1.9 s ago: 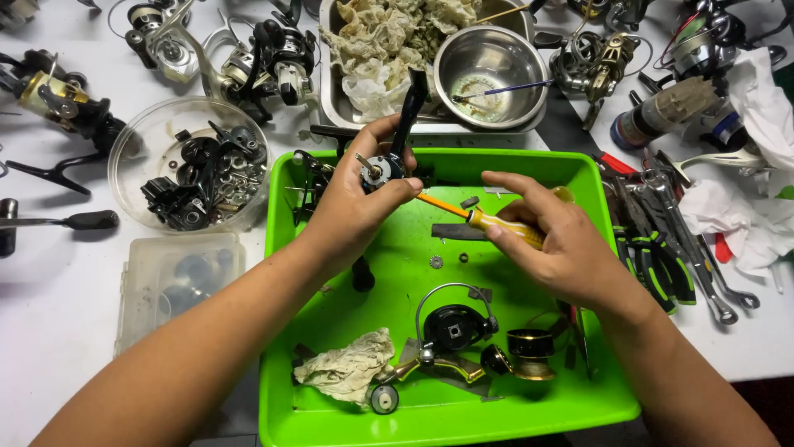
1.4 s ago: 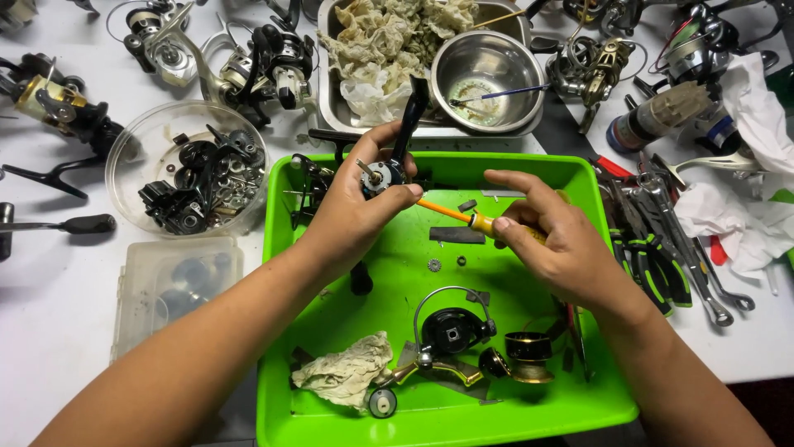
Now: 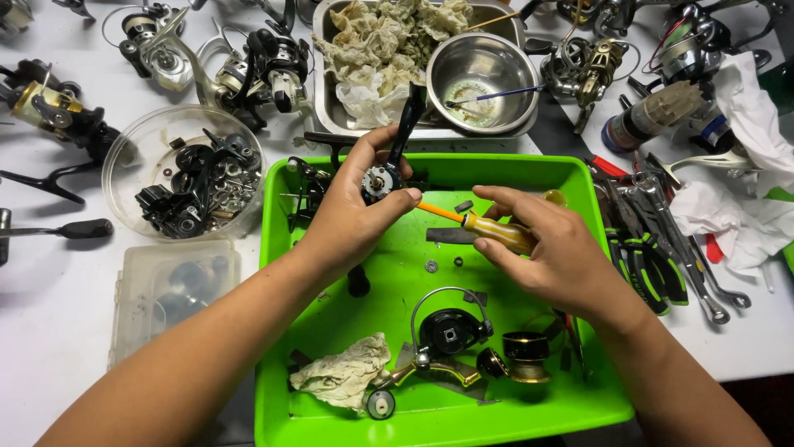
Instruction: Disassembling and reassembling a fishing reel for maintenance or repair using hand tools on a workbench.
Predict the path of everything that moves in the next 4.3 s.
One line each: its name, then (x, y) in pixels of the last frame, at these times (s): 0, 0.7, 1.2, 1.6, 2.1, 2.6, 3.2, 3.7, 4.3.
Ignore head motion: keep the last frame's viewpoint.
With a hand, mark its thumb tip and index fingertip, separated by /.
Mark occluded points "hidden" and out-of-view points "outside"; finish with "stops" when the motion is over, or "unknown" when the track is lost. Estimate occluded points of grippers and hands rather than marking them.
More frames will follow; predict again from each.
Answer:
black fishing reel body: (386, 175) (386, 175) (382, 175) (380, 172) (380, 173) (379, 170) (369, 158) (360, 160) (360, 158)
yellow screwdriver: (479, 225) (483, 223) (477, 226) (476, 221) (478, 223) (531, 202) (517, 271) (513, 284) (513, 284)
left hand: (414, 193)/(404, 132) (415, 192)/(404, 130) (414, 190)/(403, 132) (411, 189)/(401, 129) (412, 190)/(402, 130) (408, 184)/(401, 128) (377, 154)/(380, 113) (357, 147)/(367, 108) (357, 147)/(365, 107)
right hand: (479, 246)/(476, 193) (483, 246)/(482, 183) (482, 243)/(471, 189) (484, 241)/(474, 192) (487, 245)/(479, 194) (536, 226)/(521, 190) (518, 301)/(515, 259) (432, 203)/(439, 205) (435, 211)/(440, 205)

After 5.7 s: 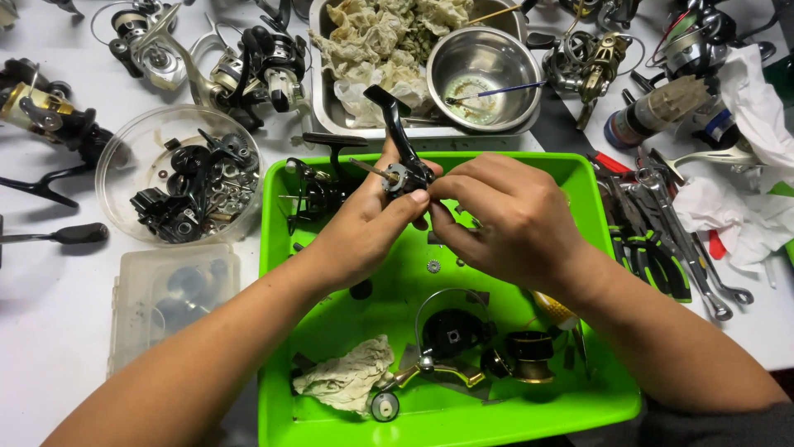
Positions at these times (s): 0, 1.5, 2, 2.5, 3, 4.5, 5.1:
black fishing reel body: (407, 171) (419, 169) stops
left hand: (423, 194)/(423, 137) (436, 192)/(398, 137) (432, 194)/(390, 129) (437, 194)/(403, 138) (430, 189)/(398, 134) (427, 188)/(387, 130) (431, 192)/(393, 127)
right hand: (435, 196)/(434, 194) (448, 196)/(453, 199) (441, 189)/(448, 194) (443, 200)/(458, 204) (445, 196)/(445, 193) (442, 192)/(445, 189) (458, 195)/(461, 198)

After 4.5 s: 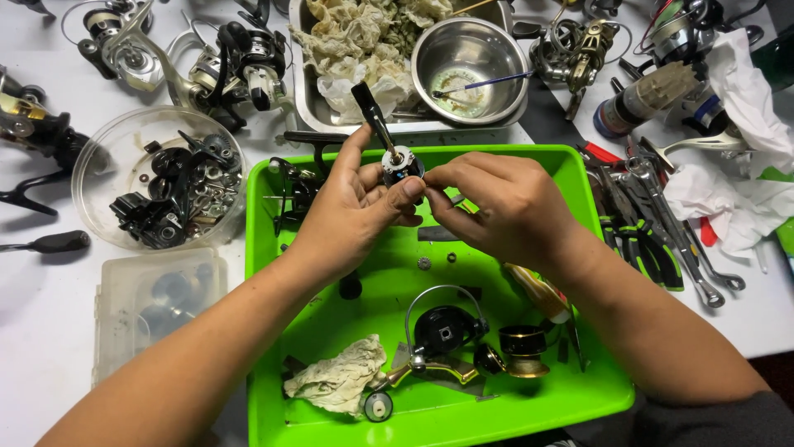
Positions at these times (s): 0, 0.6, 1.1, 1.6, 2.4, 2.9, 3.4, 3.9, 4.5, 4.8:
black fishing reel body: (399, 166) (403, 169) (409, 163) (431, 179) (436, 206) (438, 207) (426, 203) (433, 206) (410, 192) (398, 175)
left hand: (411, 185)/(371, 126) (415, 188)/(377, 123) (413, 193)/(379, 111) (422, 217)/(401, 126) (434, 239)/(430, 139) (445, 244)/(433, 136) (449, 255)/(419, 146) (456, 252)/(430, 158) (429, 214)/(402, 147) (396, 191)/(383, 150)
right hand: (426, 188)/(429, 185) (442, 191)/(445, 193) (450, 219)/(456, 206) (452, 209)/(459, 157) (442, 232)/(440, 189) (440, 235)/(443, 191) (451, 217)/(461, 221) (459, 213)/(471, 221) (513, 236)/(513, 227) (500, 239)/(519, 245)

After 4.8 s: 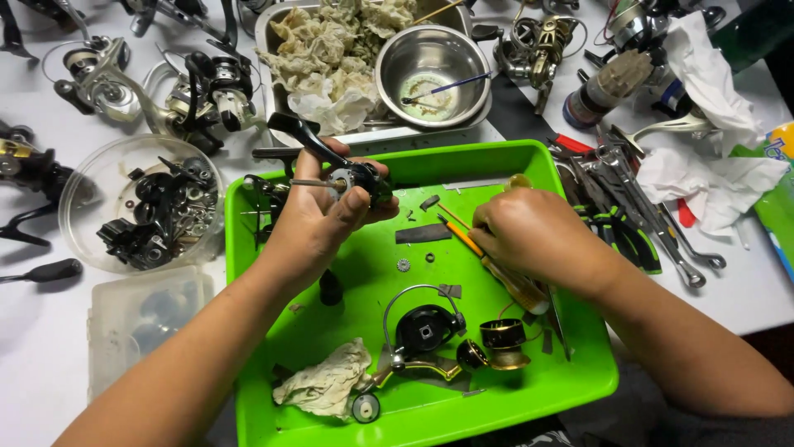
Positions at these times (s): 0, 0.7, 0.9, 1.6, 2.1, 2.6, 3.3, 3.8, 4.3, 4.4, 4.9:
black fishing reel body: (361, 180) (362, 174) (362, 173) (363, 179) (370, 185) (370, 184) (372, 181) (342, 154) (363, 175) (360, 173) (353, 160)
thin wooden stick: (462, 222) (443, 201) (416, 208) (418, 216) (416, 223) (414, 223) (411, 227) (411, 221) (407, 218) (416, 209) (426, 197)
left hand: (357, 195)/(348, 157) (354, 196)/(344, 155) (355, 199)/(342, 156) (379, 218)/(343, 158) (390, 230)/(350, 161) (390, 231)/(349, 161) (388, 234)/(350, 159) (326, 178)/(322, 104) (348, 204)/(360, 137) (343, 197)/(354, 140) (315, 162)/(360, 146)
right hand: (476, 234)/(495, 239) (467, 216)/(449, 197) (439, 230)/(425, 201) (435, 233)/(418, 209) (423, 239)/(419, 234) (420, 240)/(414, 233) (419, 246)/(415, 246) (423, 240)/(419, 236) (416, 236)/(413, 226) (426, 226)/(425, 215) (430, 220)/(431, 206)

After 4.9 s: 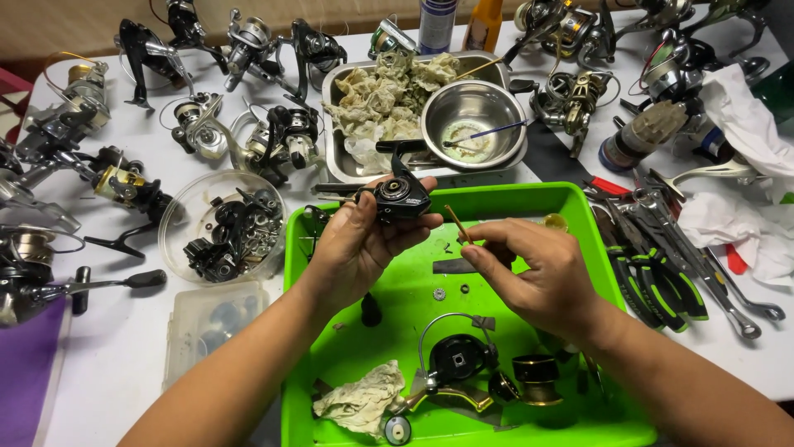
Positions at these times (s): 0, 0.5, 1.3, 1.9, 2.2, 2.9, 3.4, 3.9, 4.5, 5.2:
black fishing reel body: (399, 196) (411, 203) (418, 208) (413, 210) (412, 210) (413, 219) (410, 222) (409, 227) (406, 221) (429, 228)
thin wooden stick: (463, 231) (479, 229) (473, 224) (443, 250) (451, 245) (462, 232) (459, 234) (450, 239) (488, 212) (515, 197)
left hand: (368, 197)/(406, 184) (380, 209)/(401, 185) (421, 240)/(415, 172) (416, 237)/(410, 170) (421, 235)/(410, 170) (415, 243)/(416, 183) (405, 245)/(410, 181) (406, 250)/(411, 172) (407, 249)/(410, 175) (440, 256)/(440, 196)
right hand: (466, 251)/(467, 239) (481, 254)/(483, 237) (480, 248)/(481, 233) (452, 266)/(452, 258) (457, 257)/(452, 254) (467, 245)/(459, 241) (464, 244)/(458, 244) (459, 249)/(453, 247) (485, 225)/(476, 220) (516, 208)/(499, 206)

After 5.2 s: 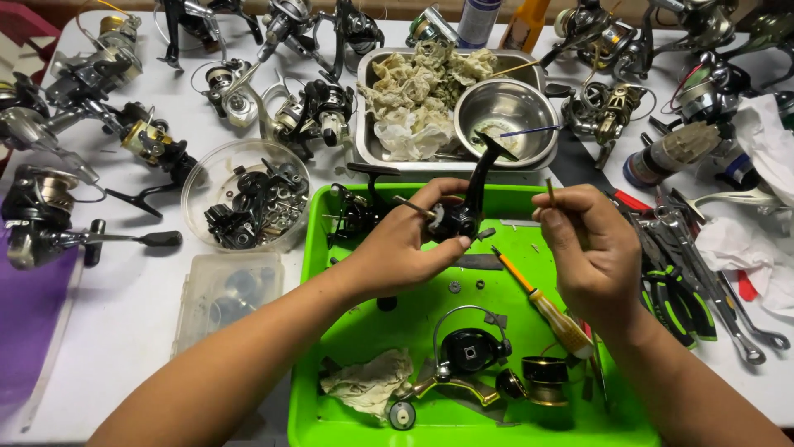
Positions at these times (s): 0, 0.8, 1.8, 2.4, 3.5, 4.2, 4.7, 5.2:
black fishing reel body: (458, 217) (545, 71) (551, 42) (436, 142) (423, 165) (425, 167) (443, 168) (438, 150)
thin wooden stick: (551, 195) (541, 228) (550, 216) (505, 97) (488, 146) (483, 148) (483, 123) (471, 152)
left hand: (467, 245)/(472, 186) (500, 112)/(545, 73) (497, 81)/(560, 21) (401, 125)/(462, 145) (383, 143)/(446, 188) (384, 142)/(450, 183) (422, 159)/(452, 168) (418, 168)/(429, 134)
right hand: (551, 206)/(533, 203) (543, 230)/(543, 231) (554, 233)/(547, 226) (484, 126)/(475, 82) (471, 148)/(467, 142) (468, 151)/(462, 144) (478, 137)/(466, 105) (484, 171)/(461, 172)

